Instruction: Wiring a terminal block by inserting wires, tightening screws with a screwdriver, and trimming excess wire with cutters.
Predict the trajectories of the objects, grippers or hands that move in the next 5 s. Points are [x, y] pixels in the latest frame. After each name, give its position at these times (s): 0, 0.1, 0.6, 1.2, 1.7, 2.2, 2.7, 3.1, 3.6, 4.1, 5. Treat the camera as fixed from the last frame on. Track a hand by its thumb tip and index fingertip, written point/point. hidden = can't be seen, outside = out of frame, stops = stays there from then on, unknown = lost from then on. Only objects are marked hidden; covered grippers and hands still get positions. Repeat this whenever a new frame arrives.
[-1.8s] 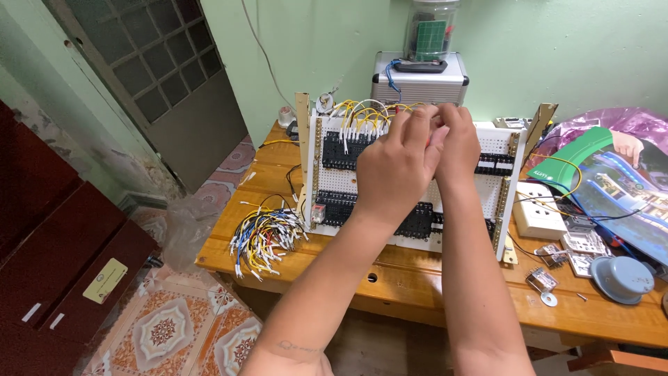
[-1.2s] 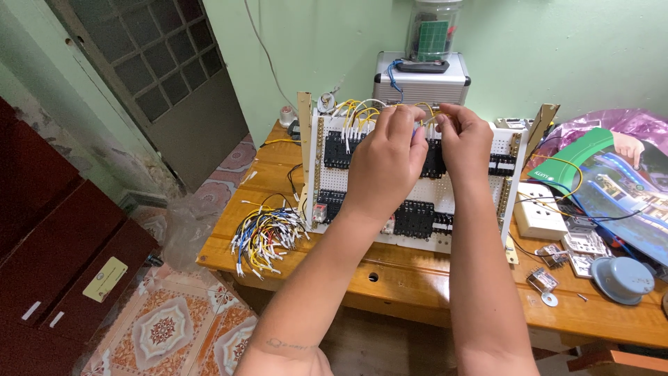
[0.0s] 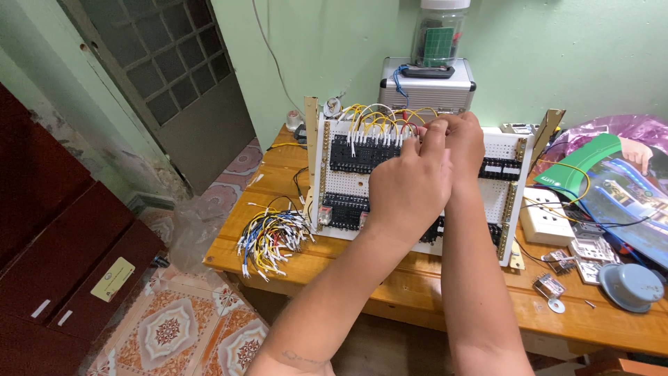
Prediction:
blue and orange screwdriver: [442, 158] [444, 160] [438, 154] hidden hidden [417, 132] [417, 130] [422, 132] [422, 132] [418, 133] [447, 152]
yellow jumper wire: [426, 111] [428, 108] [430, 110] [433, 112] [450, 120] stops
left hand: [444, 157]/[440, 125] [454, 159]/[437, 131] [443, 162]/[436, 111] [431, 142]/[440, 125] [427, 140]/[437, 119] [423, 132]/[432, 112] [424, 131]/[430, 111] [429, 135]/[435, 116] [429, 135]/[435, 117] [426, 132]/[430, 115] [462, 161]/[479, 147]
right hand: [420, 132]/[428, 132] [423, 127]/[428, 130] [431, 118]/[437, 132] [442, 127]/[449, 129] [451, 146]/[450, 144] [459, 119]/[462, 121] [459, 130]/[461, 126] [454, 136]/[458, 130] [456, 134]/[459, 130] [468, 119]/[464, 111] [455, 143]/[450, 138]

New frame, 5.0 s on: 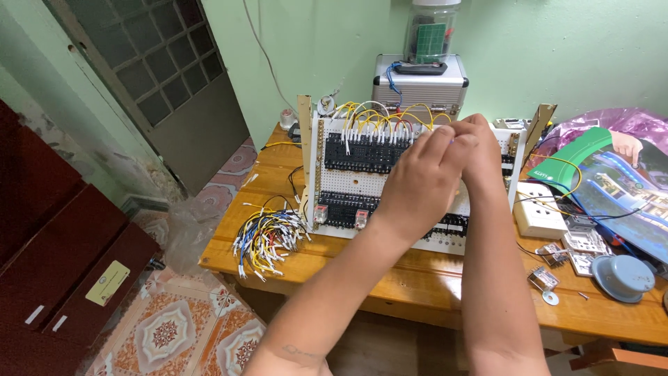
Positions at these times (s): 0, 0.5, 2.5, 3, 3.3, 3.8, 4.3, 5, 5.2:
blue and orange screwdriver: [439, 149] [455, 159] hidden hidden hidden hidden [415, 134] [420, 112] [408, 129]
left hand: [454, 158]/[470, 144] [466, 153]/[448, 139] unknown
right hand: [447, 140]/[442, 135] [447, 131]/[445, 127] [278, 209]/[272, 210] [285, 222]/[280, 224] [286, 225]/[282, 225] [382, 134]/[381, 127] [436, 138]/[439, 136] [431, 140]/[433, 137] [424, 138]/[430, 139]

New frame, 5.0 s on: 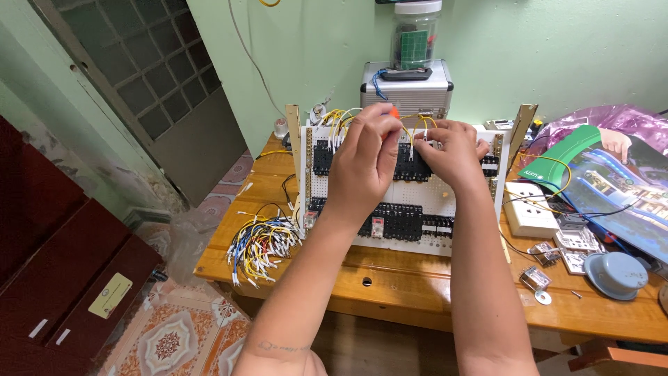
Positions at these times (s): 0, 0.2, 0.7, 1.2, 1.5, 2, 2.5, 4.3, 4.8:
blue and orange screwdriver: [394, 115] [384, 132] [395, 133] hidden hidden hidden [417, 153] hidden hidden
left hand: [396, 133]/[398, 126] [396, 129]/[396, 121] [405, 134]/[404, 126] [418, 145]/[431, 133] [416, 151]/[436, 117] [431, 154]/[420, 140] [425, 148]/[417, 134] unknown
right hand: [418, 142]/[420, 139] [409, 141]/[416, 141] [421, 137]/[422, 137] [426, 134]/[429, 133] [432, 140]/[429, 132] [432, 136]/[432, 133] [427, 140]/[426, 135] [276, 246]/[281, 244] [279, 244]/[283, 242]

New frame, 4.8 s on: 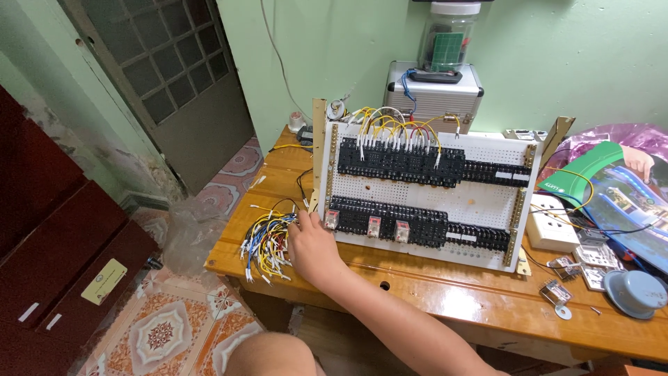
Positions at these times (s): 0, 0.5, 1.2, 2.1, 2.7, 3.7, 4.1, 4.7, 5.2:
blue and orange screwdriver: hidden [149, 345] [379, 106] [387, 127] [373, 126] [393, 145] [386, 142] [391, 140] [388, 130]
right hand: [293, 240]/[298, 237] [287, 241]/[295, 242] [437, 147]/[443, 147] [468, 120]/[468, 121] [452, 143]/[453, 138] [452, 143]/[453, 139] [460, 130]/[463, 124] [412, 117]/[406, 120] [415, 116]/[414, 126]

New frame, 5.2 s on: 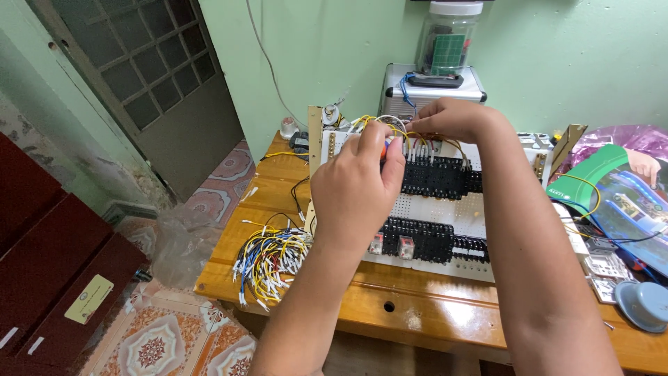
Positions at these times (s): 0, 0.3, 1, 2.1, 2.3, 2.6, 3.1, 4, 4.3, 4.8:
blue and orange screwdriver: [385, 149] [368, 139] [201, 160] [137, 115] [224, 104] [316, 137] [365, 149] [403, 167] [419, 171] [417, 173]
yellow jumper wire: [444, 139] [443, 135] [374, 101] [430, 126] hidden hidden hidden hidden hidden hidden
left hand: [398, 141]/[387, 138] [375, 137]/[372, 117] [172, 178]/[151, 168] [128, 162]/[104, 142] [217, 134]/[211, 113] [308, 134]/[306, 115] [378, 148]/[370, 130] [413, 164]/[419, 149] [428, 189]/[448, 175] [436, 188]/[421, 154]
right hand: [412, 126]/[410, 136] [408, 126]/[407, 132] [406, 91]/[395, 98] [362, 155]/[357, 163] [411, 122]/[415, 113] [397, 137]/[400, 129] [413, 131]/[409, 130] [413, 141]/[416, 135] [411, 145]/[411, 137] [412, 139]/[410, 137]

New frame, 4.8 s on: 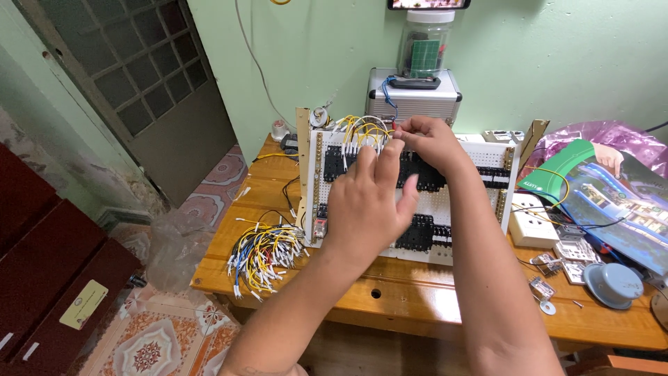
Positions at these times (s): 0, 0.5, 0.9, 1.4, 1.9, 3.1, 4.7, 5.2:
blue and orange screwdriver: [396, 162] [394, 164] [398, 170] [406, 165] [424, 171] [430, 186] hidden hidden
red jumper wire: [397, 127] [396, 125] [397, 123] [407, 118] [397, 124] [398, 125] [411, 112] hidden
left hand: [412, 175]/[398, 145] [409, 163]/[394, 136] [415, 170]/[404, 126] [414, 168]/[419, 151] [431, 186]/[448, 166] [434, 189]/[430, 141] unknown
right hand: [395, 136]/[394, 134] [394, 136]/[393, 133] [397, 135]/[396, 133] [412, 117]/[409, 119] [399, 132]/[400, 127] [412, 141]/[397, 125] [426, 105]/[419, 100] [294, 234]/[286, 239]

